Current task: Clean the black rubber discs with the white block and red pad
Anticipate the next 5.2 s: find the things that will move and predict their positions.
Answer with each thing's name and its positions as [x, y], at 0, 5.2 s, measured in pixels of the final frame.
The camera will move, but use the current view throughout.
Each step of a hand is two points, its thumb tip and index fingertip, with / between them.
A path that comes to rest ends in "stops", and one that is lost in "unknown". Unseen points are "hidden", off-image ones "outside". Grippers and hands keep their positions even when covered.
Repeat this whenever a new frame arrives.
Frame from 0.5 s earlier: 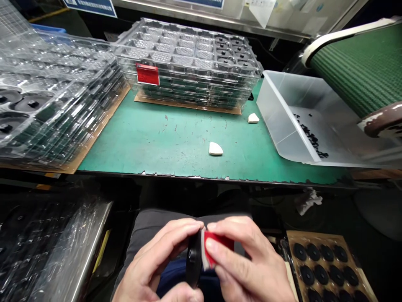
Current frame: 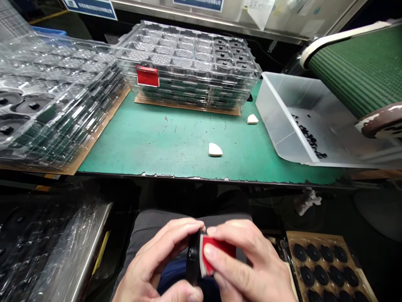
red pad: [216, 253] [257, 154]
right hand: [222, 257]/[206, 247] [316, 193]/[322, 195]

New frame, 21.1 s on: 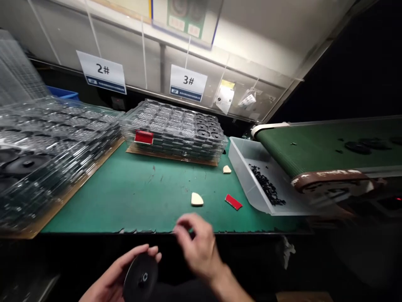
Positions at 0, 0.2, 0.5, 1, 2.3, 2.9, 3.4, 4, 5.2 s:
black rubber disc: hidden hidden [130, 292] [137, 290] [114, 301] outside outside outside outside
white wedge-shaped block: [197, 200] [193, 211] [185, 232] [164, 276] outside outside [128, 289] outside [121, 287]
right hand: [172, 225]/[177, 225] [189, 197]/[191, 193] [192, 211]/[178, 228] [161, 299]/outside outside outside [138, 293]/[135, 291] [126, 299]/[119, 301] [131, 290]/[132, 293]

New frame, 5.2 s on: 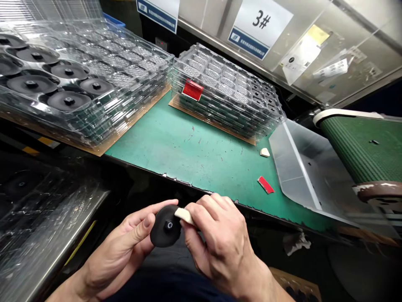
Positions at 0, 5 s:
black rubber disc: [166, 226] [207, 208]
white wedge-shaped block: [185, 216] [222, 205]
left hand: [159, 209]/[171, 201] [208, 217]/[198, 191]
right hand: [188, 222]/[186, 224] [231, 201]/[212, 196]

